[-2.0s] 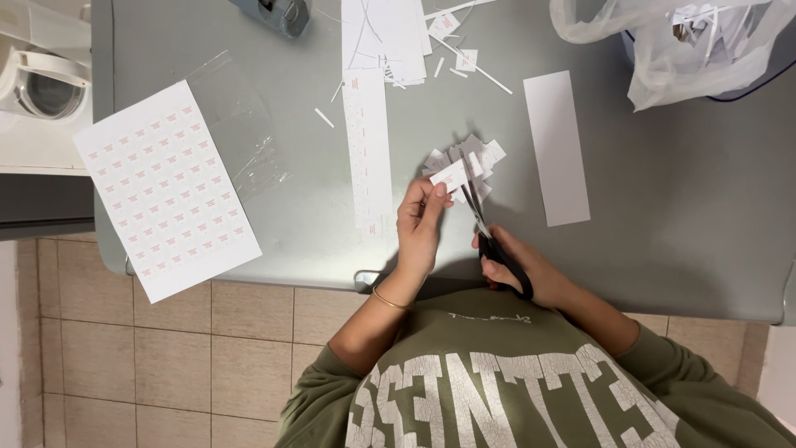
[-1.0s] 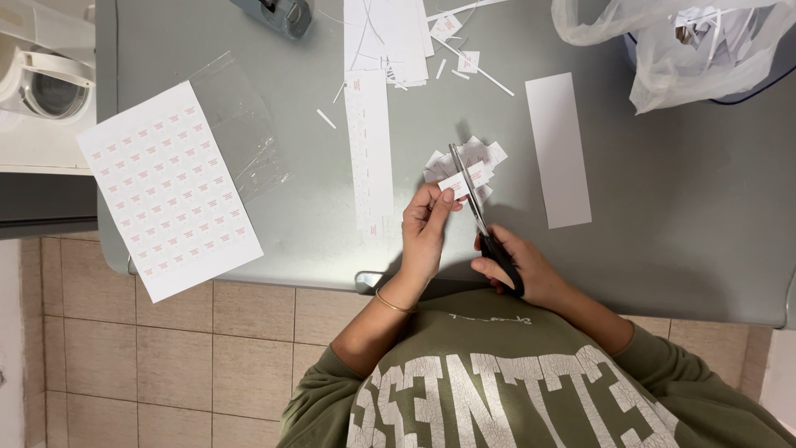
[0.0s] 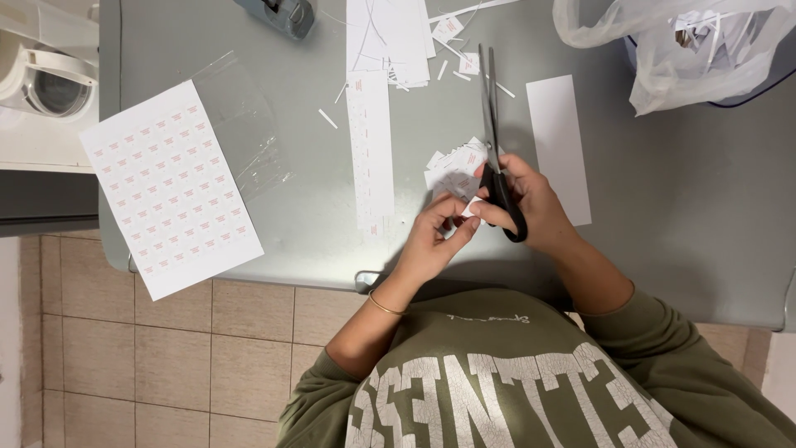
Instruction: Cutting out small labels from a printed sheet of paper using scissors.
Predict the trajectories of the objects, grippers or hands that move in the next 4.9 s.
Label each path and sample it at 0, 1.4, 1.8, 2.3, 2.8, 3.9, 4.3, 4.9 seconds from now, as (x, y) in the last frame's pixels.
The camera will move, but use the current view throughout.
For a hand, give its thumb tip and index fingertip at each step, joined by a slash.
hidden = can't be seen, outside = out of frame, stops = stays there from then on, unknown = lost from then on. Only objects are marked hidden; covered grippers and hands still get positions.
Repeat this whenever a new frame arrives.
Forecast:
black-handled scissors: (494, 161) (483, 224) (483, 224) (507, 206) (521, 200) (510, 198) (505, 198) (500, 199)
short printed label piece: (473, 208) (457, 183) (457, 184) (448, 191) hidden hidden hidden hidden
left hand: (477, 222)/(471, 222) (465, 192)/(471, 185) (466, 192)/(471, 184) (450, 202)/(446, 210) (439, 184)/(436, 180) (395, 182)/(339, 153) (401, 172)/(362, 150) (393, 167)/(368, 149)
right hand: (476, 207)/(482, 176) (475, 262)/(478, 241) (473, 263)/(478, 247) (499, 238)/(494, 235) (514, 228)/(507, 227) (502, 231)/(498, 229) (497, 233)/(495, 230) (494, 235)/(491, 229)

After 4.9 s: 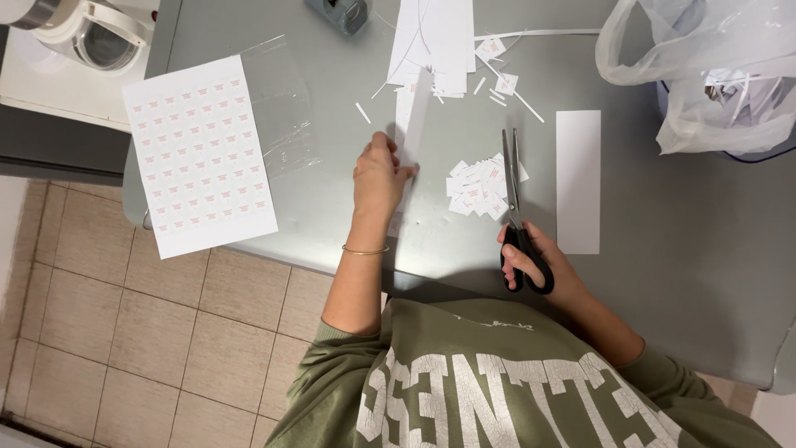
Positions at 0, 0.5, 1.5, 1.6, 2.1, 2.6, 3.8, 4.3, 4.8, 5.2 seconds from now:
black-handled scissors: (514, 214) (533, 184) (551, 169) (552, 168) (563, 177) (565, 186) (561, 153) (544, 181) (501, 231) (503, 229)
blank white paper strip: (412, 149) (397, 153) (460, 259) (452, 259) (432, 111) hidden hidden hidden hidden hidden
long printed label strip: hidden (399, 154) (399, 154) (399, 154) (394, 156) (392, 156) (457, 204) (430, 218) (419, 209) (419, 209)
left hand: (413, 172)/(392, 151) (423, 165)/(413, 154) (451, 222)/(440, 250) (446, 222)/(439, 231) (442, 137)/(437, 143) (406, 147)/(371, 95) (492, 311)/(459, 287) (474, 216)/(476, 215) (463, 197)/(473, 190) (464, 199)/(474, 197)
right hand: (505, 247)/(501, 242) (484, 227)/(498, 195) (530, 200)/(511, 191) (528, 201)/(514, 187) (508, 220)/(528, 196) (514, 228)/(531, 204) (498, 198)/(522, 172) (497, 230)/(508, 205) (491, 276)/(488, 247) (492, 271)/(491, 246)

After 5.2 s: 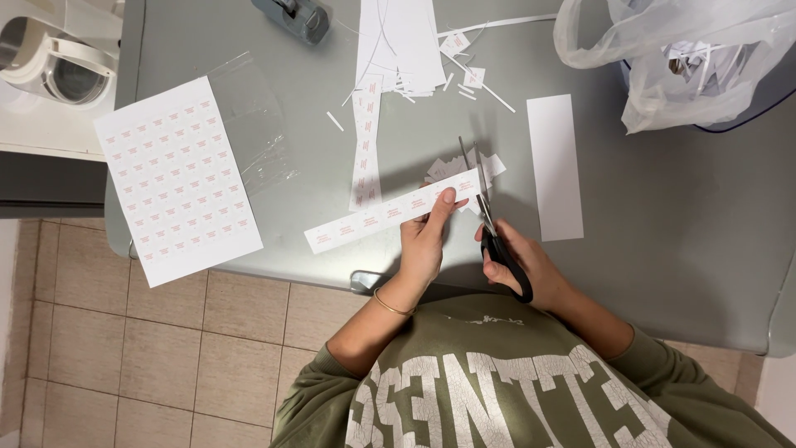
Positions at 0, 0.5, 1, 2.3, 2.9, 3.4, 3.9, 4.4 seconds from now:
black-handled scissors: (489, 221) (488, 222) (488, 222) (477, 219) (478, 221) (513, 166) (476, 222) (473, 220)
long printed label strip: (393, 212) (396, 212) (400, 212) (407, 203) (411, 204) (417, 217) (403, 196) (415, 199)
left hand: (447, 195)/(457, 191) (448, 197)/(458, 190) (451, 197)/(461, 192) (434, 196)/(446, 197) (438, 198)/(450, 195) (453, 216)/(456, 206) (424, 191)/(435, 187) (432, 197)/(441, 194)
right hand: (480, 265)/(480, 239) (478, 261)/(481, 242) (475, 260)/(483, 250) (472, 258)/(472, 242) (469, 259)/(476, 252) (481, 206)/(486, 186) (472, 261)/(468, 242) (467, 257)/(469, 245)

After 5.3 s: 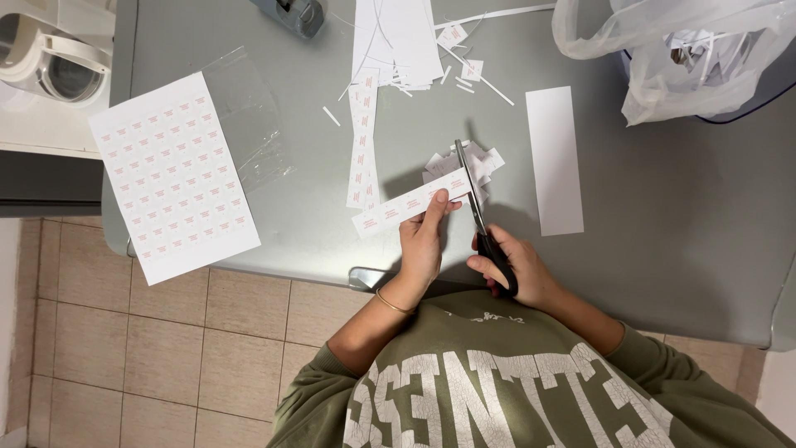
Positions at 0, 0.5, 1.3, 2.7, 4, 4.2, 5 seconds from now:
black-handled scissors: (480, 223) (528, 162) (475, 219) (476, 225) (494, 207) (523, 163) (472, 222)
long printed label strip: (412, 204) (436, 212) (430, 197) (426, 193) (438, 201) (458, 206) (445, 187)
left hand: (438, 197)/(450, 195) (447, 212)/(452, 203) (437, 195)/(446, 193) (430, 193)/(440, 188) (443, 203)/(452, 199) (451, 213)/(457, 206) (432, 196)/(443, 193)
right hand: (469, 259)/(477, 250) (491, 204)/(500, 183) (470, 260)/(473, 244) (472, 266)/(469, 244) (480, 239)/(478, 232) (486, 206)/(493, 185) (467, 263)/(469, 242)

